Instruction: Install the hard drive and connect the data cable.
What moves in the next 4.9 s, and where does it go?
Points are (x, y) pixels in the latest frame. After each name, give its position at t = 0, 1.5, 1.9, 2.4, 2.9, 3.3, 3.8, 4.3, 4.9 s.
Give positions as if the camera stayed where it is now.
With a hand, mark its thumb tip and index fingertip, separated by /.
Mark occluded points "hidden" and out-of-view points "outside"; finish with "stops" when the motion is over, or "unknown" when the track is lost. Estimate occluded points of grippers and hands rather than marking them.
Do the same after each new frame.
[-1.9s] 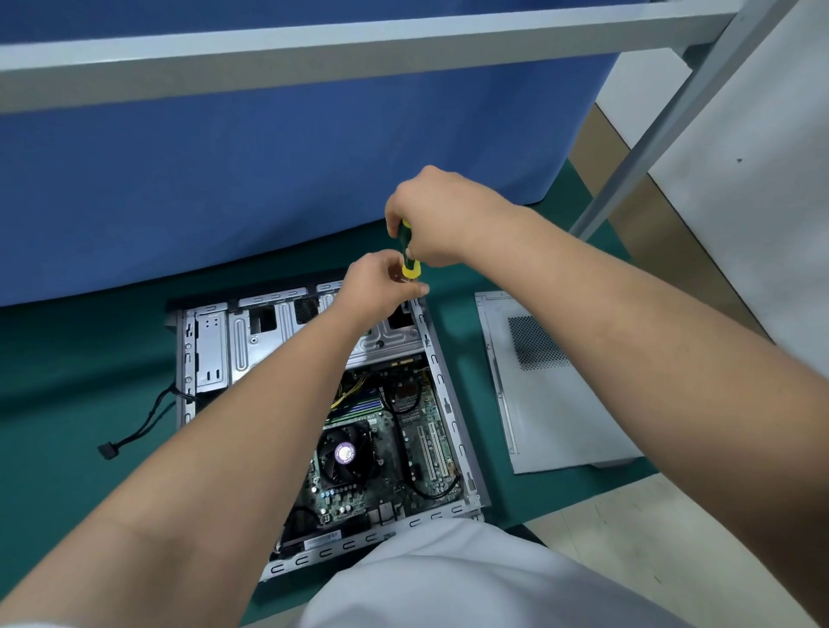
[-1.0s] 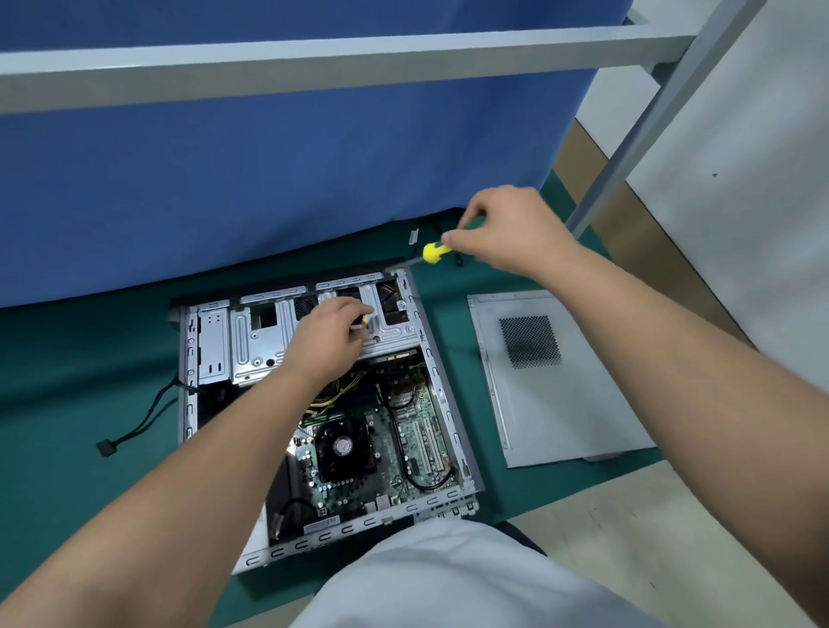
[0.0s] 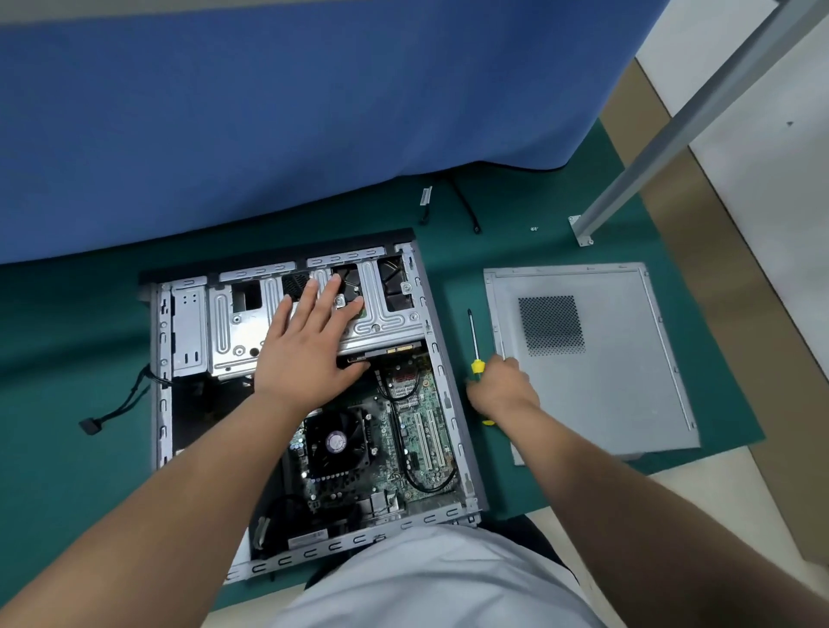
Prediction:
yellow and green screwdriver: (478, 369) (473, 323) stops
black drive power cable: (129, 401) (111, 416) (169, 339) (280, 359) (414, 329) (445, 378) (452, 377) (439, 412) (428, 431)
left hand: (368, 359)/(353, 296) (168, 368)/(144, 372) (167, 375)/(163, 367) (255, 431)/(265, 420) (303, 461)/(296, 455) (327, 481)/(300, 439) (282, 422)/(301, 405) (278, 429)/(291, 411) (264, 428)/(278, 424)
right hand: (472, 377)/(489, 367) (395, 353)/(388, 296) (303, 350)/(306, 338) (191, 322)/(203, 323) (399, 313)/(393, 305) (429, 339)/(428, 346) (439, 338)/(418, 342) (420, 358)/(403, 373) (410, 399)/(402, 381)

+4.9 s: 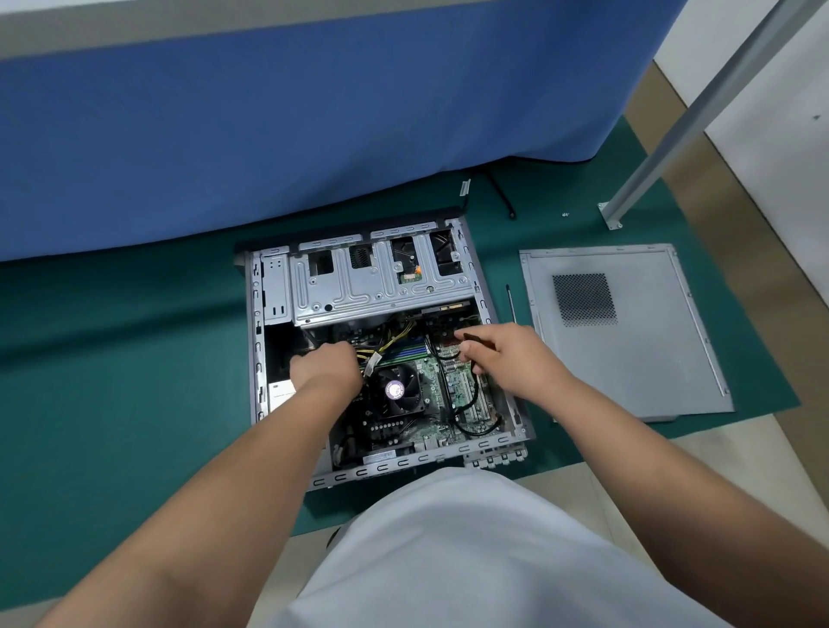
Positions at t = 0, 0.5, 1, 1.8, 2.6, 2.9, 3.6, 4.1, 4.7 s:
black drive power cable: (475, 382) (469, 366) (472, 359) (458, 348) (458, 352) (457, 354) (458, 354) (452, 371) (441, 387)
left hand: (334, 375)/(345, 374) (471, 329)/(470, 326) (466, 323)/(472, 329) (443, 314)/(443, 313) (447, 314)/(420, 276) (448, 313)/(419, 277) (448, 311)/(420, 277) (388, 336)/(394, 310) (359, 378)/(359, 370)
right hand: (464, 342)/(455, 330) (477, 335)/(474, 329) (480, 328)/(471, 314) (470, 317)/(471, 314) (468, 314)/(471, 314) (468, 315)/(472, 300) (470, 313)/(471, 281) (464, 336)/(453, 309) (446, 407)/(444, 403)

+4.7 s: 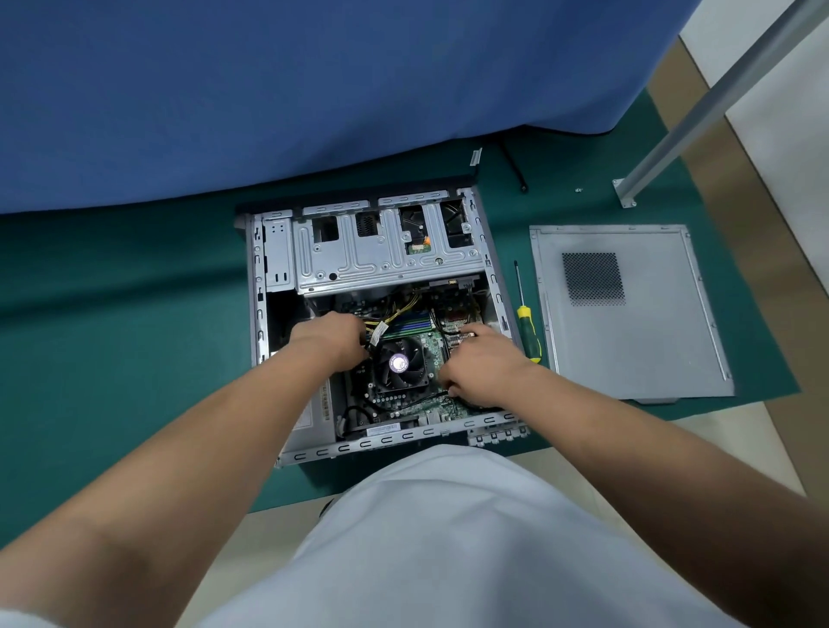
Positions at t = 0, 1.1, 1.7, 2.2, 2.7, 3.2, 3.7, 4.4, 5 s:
black drive power cable: (447, 363) (451, 352) (463, 362) (460, 352) stops
black SATA data cable with white label: (499, 142) (499, 142) (499, 142) (499, 142) (499, 142) (453, 152) (452, 189) (422, 238) (411, 213)
left hand: (363, 350)/(363, 342) (359, 343)/(361, 348) (380, 310)/(385, 303) (408, 209)/(403, 182) (402, 198)/(392, 193) (403, 200)/(392, 193) (427, 170)/(446, 182) (424, 231)/(444, 231) (414, 228)/(410, 219)
right hand: (452, 382)/(449, 378) (476, 377)/(469, 380) (490, 359)/(483, 358) (502, 252)/(492, 240) (486, 191)/(495, 191) (478, 195)/(480, 203) (501, 237)/(505, 238) (486, 290)/(491, 289) (450, 318)/(452, 312)

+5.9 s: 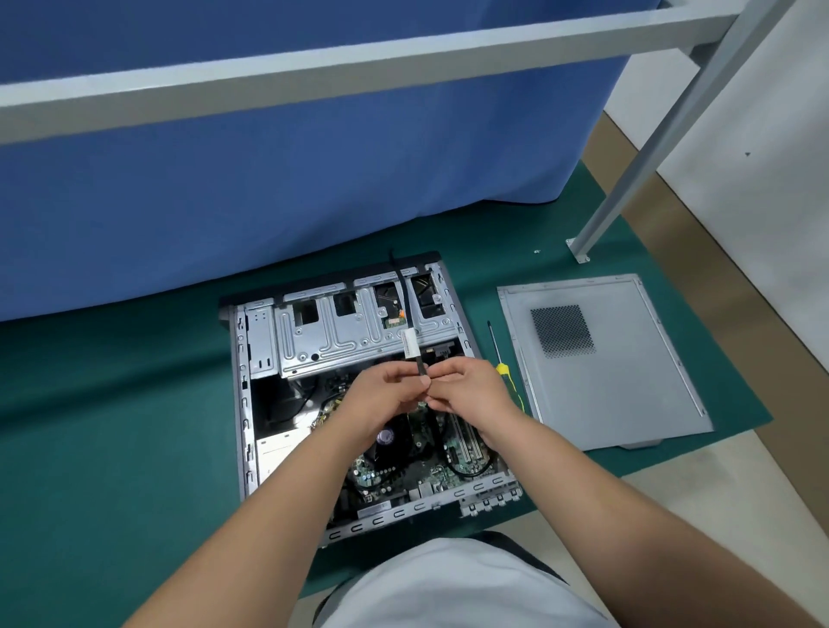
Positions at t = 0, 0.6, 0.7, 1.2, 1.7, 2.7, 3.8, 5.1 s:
black SATA data cable with white label: (407, 311) (397, 326) (403, 325) (408, 311) (410, 320) (441, 313) stops
left hand: (427, 383)/(425, 376) (418, 400)/(406, 397) (420, 402)/(412, 397) (431, 385)/(416, 382) (428, 391)/(416, 396) (425, 382)/(423, 385) (424, 377)/(417, 387) (429, 379)/(425, 379)
right hand: (426, 388)/(430, 376) (421, 308)/(417, 271) (408, 301)/(405, 262) (400, 302)/(400, 262) stops

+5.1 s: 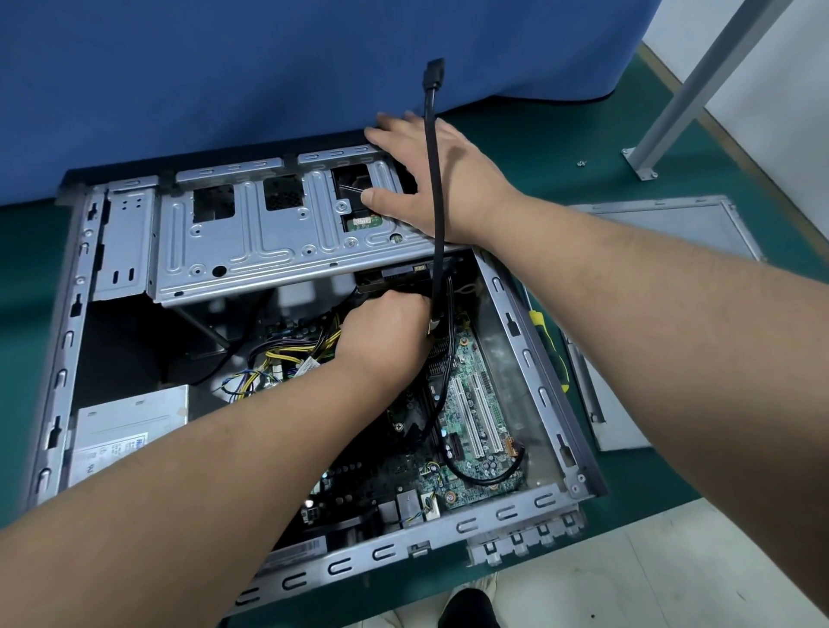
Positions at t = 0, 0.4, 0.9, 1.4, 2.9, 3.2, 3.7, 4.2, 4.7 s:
black SATA data cable with white label: (439, 214) (451, 215) (449, 210) (438, 217) (448, 239) (443, 230) (442, 303) (450, 348) (436, 350)
left hand: (423, 329)/(416, 327) (411, 331)/(408, 334) (417, 324)/(420, 322) (415, 332)/(409, 334) (273, 237)/(285, 202) (277, 236)/(288, 202) (443, 340)/(441, 329) (458, 383)/(448, 388) (421, 311)/(434, 312)
right hand: (367, 188)/(373, 126) (366, 189)/(372, 127) (366, 188)/(372, 126) (368, 189)/(373, 126) (483, 187)/(432, 148) (426, 113)/(423, 142) (425, 160)/(421, 182) (439, 279)/(426, 277) (448, 278)/(426, 282)

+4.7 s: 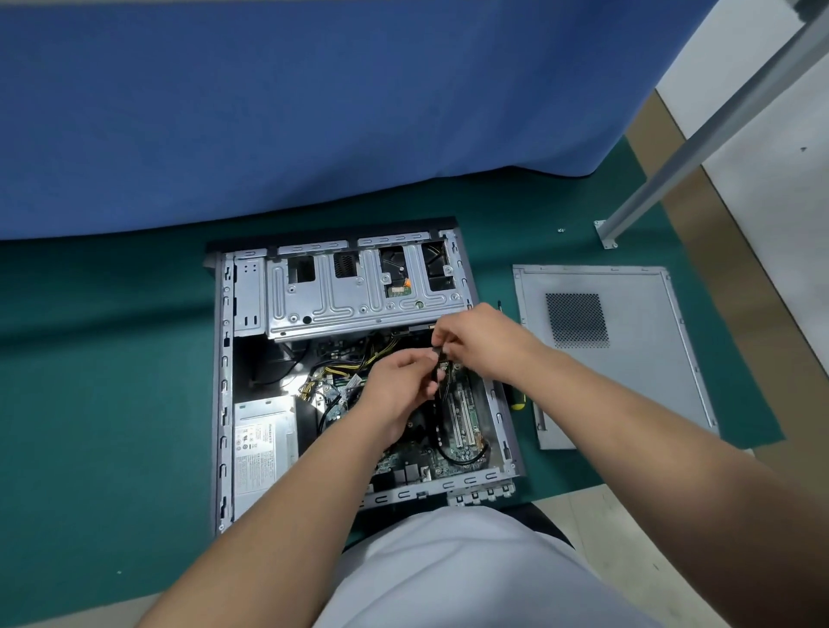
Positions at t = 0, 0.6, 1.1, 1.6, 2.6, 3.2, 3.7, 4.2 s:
black SATA data cable with white label: (439, 382) (438, 375) (440, 378) (440, 376) (444, 385) (447, 400) (447, 406) (443, 398)
left hand: (432, 356)/(439, 357) (430, 340)/(435, 340) (430, 339)/(436, 342) (430, 335)/(444, 351) (448, 395)/(444, 409) (452, 415)/(452, 419) (452, 416)/(448, 411) (328, 338)/(365, 294)
right hand: (451, 339)/(437, 338) (449, 277)/(444, 251) (451, 277)/(442, 252) (451, 277)/(442, 251) (451, 277)/(441, 253) (450, 277)/(440, 253) (450, 277)/(443, 253) (467, 356)/(480, 301)

